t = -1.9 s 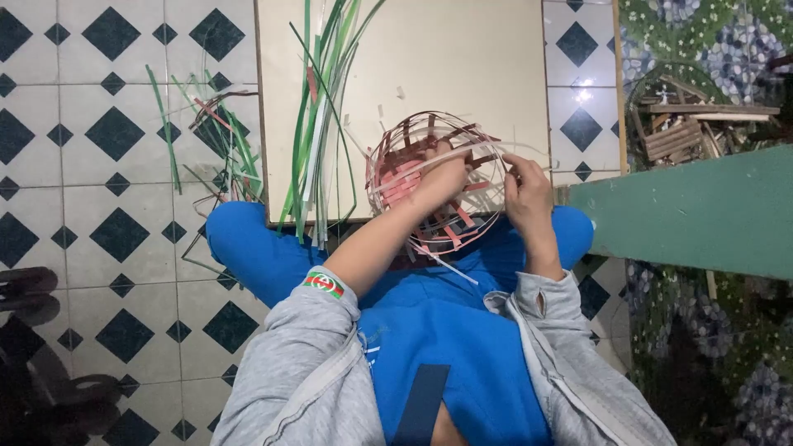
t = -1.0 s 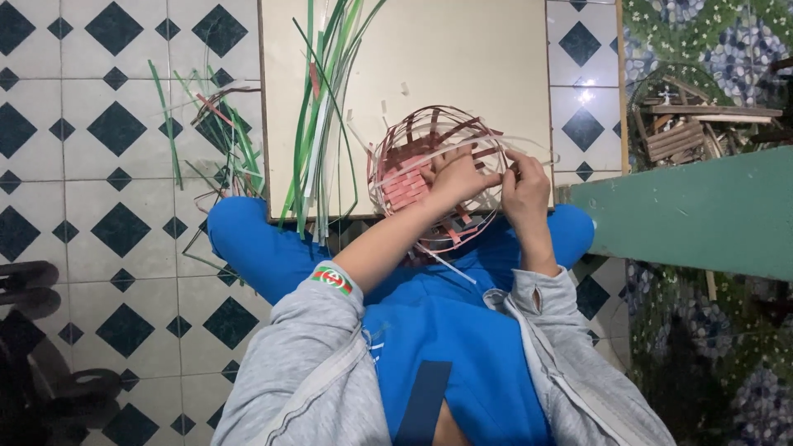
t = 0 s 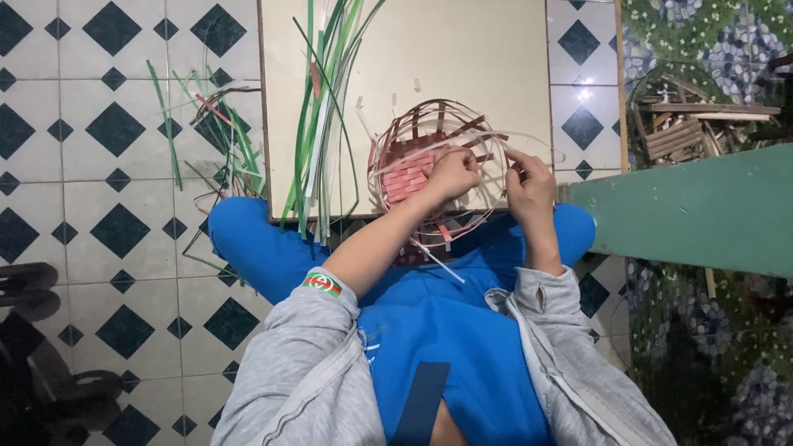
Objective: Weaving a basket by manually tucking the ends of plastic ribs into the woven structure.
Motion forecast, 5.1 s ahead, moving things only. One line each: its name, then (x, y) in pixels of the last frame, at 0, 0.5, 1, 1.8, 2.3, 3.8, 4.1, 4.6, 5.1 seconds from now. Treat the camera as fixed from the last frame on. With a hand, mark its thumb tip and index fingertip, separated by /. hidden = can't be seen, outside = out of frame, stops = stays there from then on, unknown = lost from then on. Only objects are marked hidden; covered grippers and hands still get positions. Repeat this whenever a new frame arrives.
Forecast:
left hand: (477, 182)/(474, 177) (488, 185)/(486, 177) (479, 183)/(479, 179) (485, 162)/(479, 162) (483, 182)/(480, 173) (501, 152)/(480, 160) (494, 156)/(480, 159) (487, 154)/(470, 158) (487, 150)/(464, 150)
right hand: (514, 169)/(507, 152) (498, 180)/(491, 163) (492, 182)/(485, 167) (484, 182)/(480, 167) (491, 186)/(495, 169) (502, 171)/(500, 159) (478, 128)/(484, 124) (470, 123)/(471, 125) (488, 130)/(477, 131)

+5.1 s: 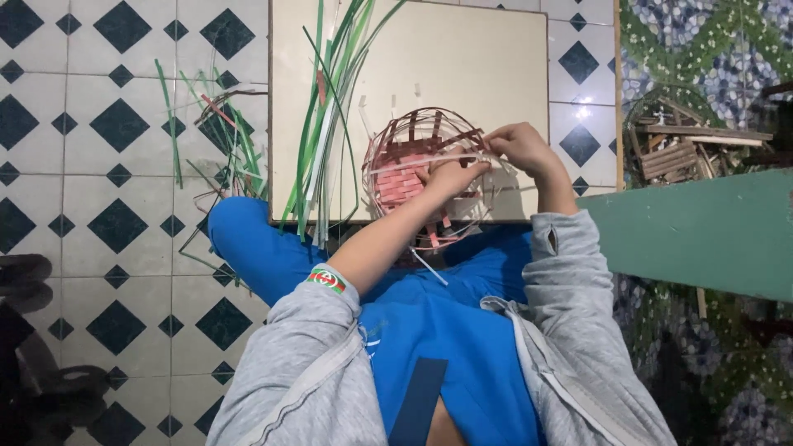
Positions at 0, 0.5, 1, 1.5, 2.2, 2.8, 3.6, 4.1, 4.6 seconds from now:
pink woven plastic basket: (429, 177) (427, 178) (430, 179) (434, 178) (465, 163) (498, 149) (594, 169) (603, 215) (608, 186)
left hand: (490, 162)/(467, 161) (478, 173)/(464, 150) (474, 174)/(461, 152) (467, 196)/(466, 177) (421, 151)/(408, 125) (439, 139)/(434, 118) (526, 148)/(527, 128) (561, 201)/(562, 171) (538, 199)/(538, 157)
right hand: (491, 143)/(480, 143) (487, 158)/(483, 143) (487, 141)/(480, 137) (469, 213)/(510, 179) (515, 151)/(531, 118) (472, 210)/(483, 183) (585, 195)/(595, 233) (599, 259)/(603, 258) (576, 247)/(578, 245)

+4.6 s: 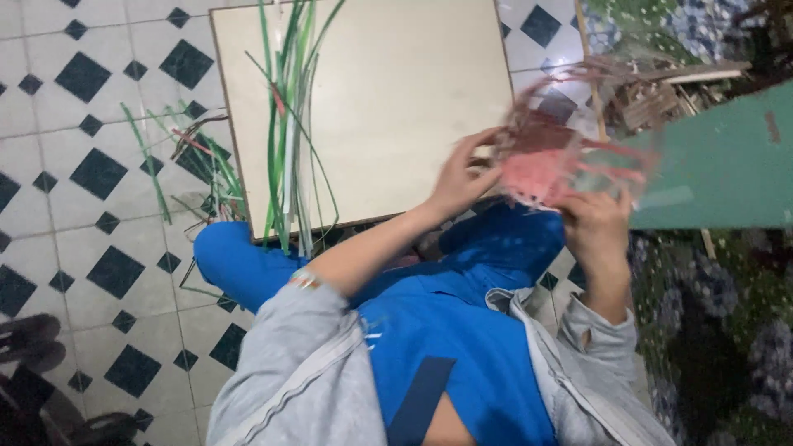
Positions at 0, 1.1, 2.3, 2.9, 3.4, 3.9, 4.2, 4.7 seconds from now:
pink woven plastic basket: (570, 142) (423, 147) (425, 151) (423, 154) (415, 155) (417, 151) (416, 158) (420, 163)
left hand: (504, 168)/(497, 127) (385, 119)/(364, 81) (440, 184)/(444, 166) (443, 175)/(444, 167) (437, 183)/(444, 162) (428, 183)/(442, 158) (420, 182)/(439, 166) (388, 149)/(386, 148)
right hand: (552, 209)/(554, 206) (487, 124)/(483, 115) (473, 114)/(464, 110) (467, 118)/(460, 99) (436, 121)/(427, 112) (422, 80)/(417, 75) (411, 112)/(408, 110) (415, 110)/(416, 106)

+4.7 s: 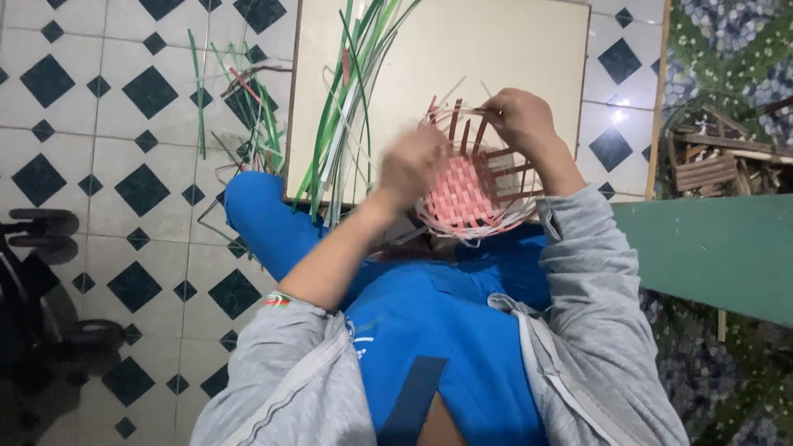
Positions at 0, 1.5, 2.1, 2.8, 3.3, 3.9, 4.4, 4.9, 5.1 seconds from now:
pink woven plastic basket: (473, 171) (466, 176) (476, 168) (468, 169) (471, 169) (493, 156) (475, 177) (469, 192) (468, 195)
left hand: (448, 148)/(446, 147) (420, 146)/(417, 129) (479, 186)/(476, 181) (464, 203)/(470, 189) (474, 218)/(494, 196) (448, 174)/(440, 117) (433, 132)/(438, 96) (411, 143)/(423, 132) (406, 144)/(416, 134)
right hand: (483, 116)/(485, 112) (502, 154)/(496, 135) (519, 126)/(518, 128) (491, 141)/(492, 137) (497, 117)/(493, 119) (538, 122)/(527, 121) (536, 164)/(529, 156) (525, 168)/(517, 160) (523, 173)/(515, 167)

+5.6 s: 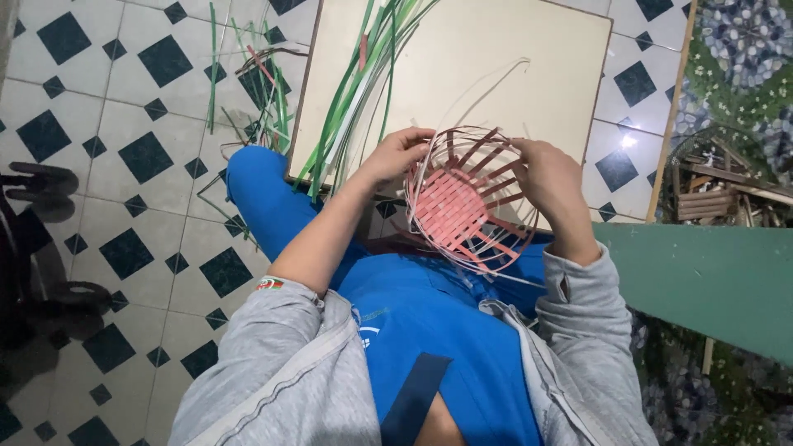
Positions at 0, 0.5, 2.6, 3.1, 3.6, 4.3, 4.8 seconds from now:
pink woven plastic basket: (470, 198) (477, 160) (500, 141) (496, 143) (473, 167) (466, 149) (464, 162)
left hand: (427, 148)/(435, 131) (392, 128)/(402, 118) (492, 169)/(477, 173) (493, 171)/(478, 175) (463, 243)/(458, 229) (516, 219)/(516, 190) (468, 189)/(478, 174)
right hand: (517, 167)/(510, 145) (702, 244)/(724, 249) unknown

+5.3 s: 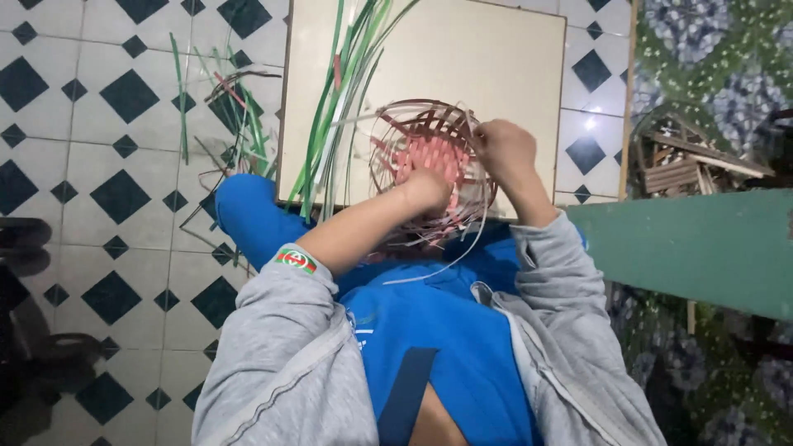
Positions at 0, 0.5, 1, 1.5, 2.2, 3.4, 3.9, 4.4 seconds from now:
pink woven plastic basket: (434, 166) (434, 167) (429, 168) (434, 165) (440, 171) (462, 178) (464, 165) (458, 167)
left hand: (446, 199)/(448, 189) (441, 208)/(448, 194) (438, 201)/(447, 193) (450, 205)/(457, 184) (461, 195)/(455, 191) (459, 184)/(454, 162) (483, 194)/(475, 163) (482, 204)/(481, 178)
right hand: (472, 139)/(477, 132) (478, 142)/(486, 141) (482, 136)/(483, 138) (471, 124)/(473, 119) (529, 150)/(536, 142) (465, 135)/(467, 132) (470, 129)/(476, 136) (480, 116)/(477, 128)

